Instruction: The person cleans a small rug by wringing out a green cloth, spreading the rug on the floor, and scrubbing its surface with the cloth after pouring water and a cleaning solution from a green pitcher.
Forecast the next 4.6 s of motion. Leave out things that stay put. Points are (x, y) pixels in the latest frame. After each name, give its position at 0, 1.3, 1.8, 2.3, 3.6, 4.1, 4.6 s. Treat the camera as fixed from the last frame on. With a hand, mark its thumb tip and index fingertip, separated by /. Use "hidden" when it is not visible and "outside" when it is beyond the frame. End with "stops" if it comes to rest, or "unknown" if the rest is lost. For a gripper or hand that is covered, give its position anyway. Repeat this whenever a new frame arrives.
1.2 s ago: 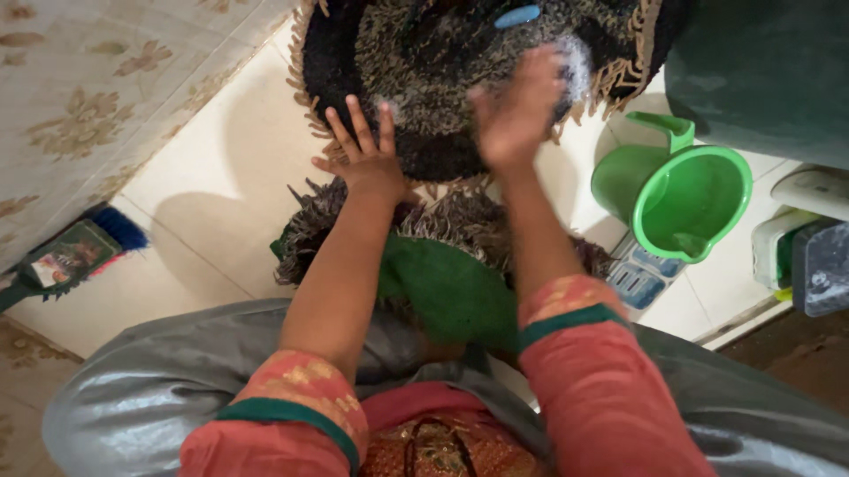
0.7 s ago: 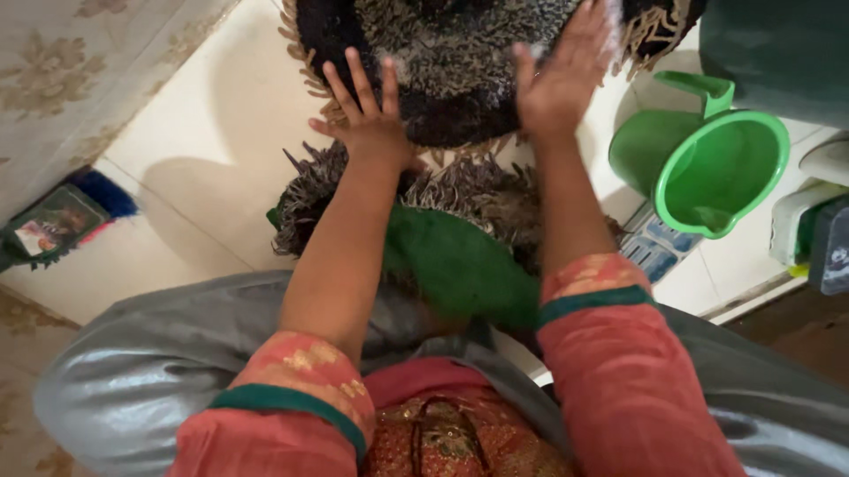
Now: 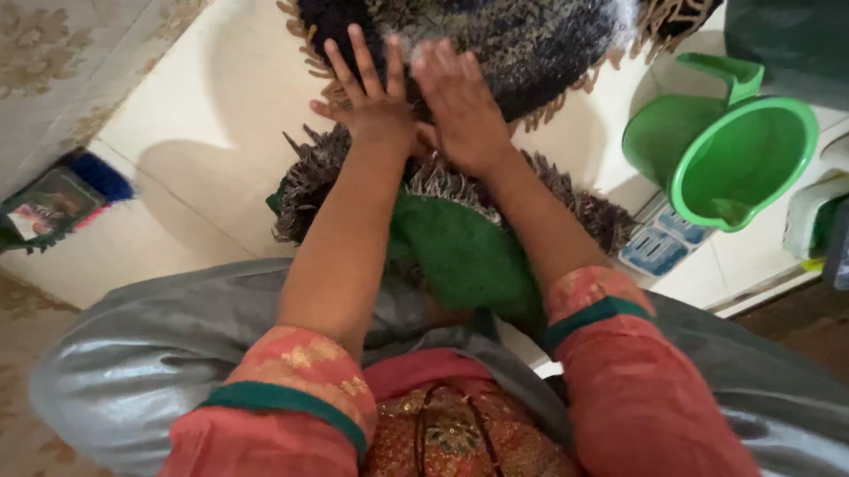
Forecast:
left hand: (412, 131)/(388, 26) (429, 139)/(390, 30) (425, 144)/(392, 32) (418, 139)/(388, 37) (423, 146)/(390, 48) (427, 149)/(392, 46) (427, 140)/(389, 43)
right hand: (423, 108)/(455, 39) (435, 114)/(445, 56) (416, 88)/(436, 37) (421, 84)/(440, 40) (494, 43)/(509, 53) (460, 77)/(466, 55) (460, 98)/(486, 44)

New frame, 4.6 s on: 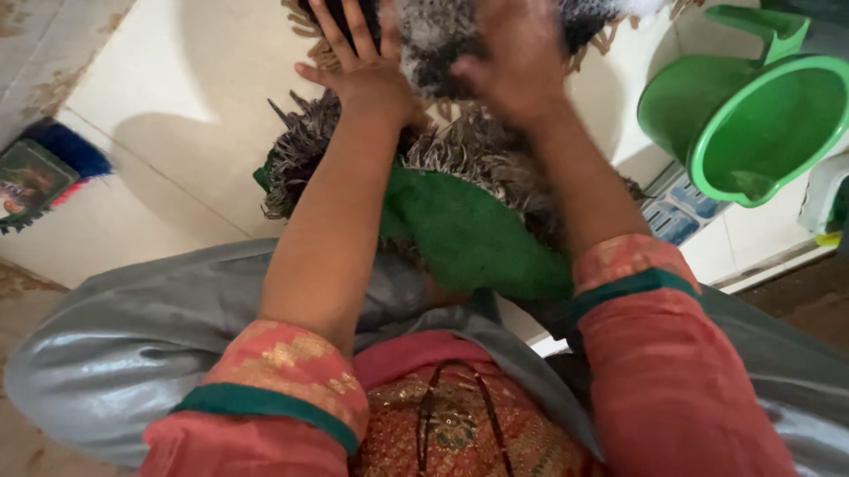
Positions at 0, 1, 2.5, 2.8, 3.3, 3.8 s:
small blue soap bar: hidden hidden (569, 16) outside outside outside
left hand: (425, 115)/(384, 8) (422, 118)/(385, 2) (413, 115)/(388, 47) (407, 140)/(358, 39) (414, 141)/(368, 43) (412, 137)/(366, 39)

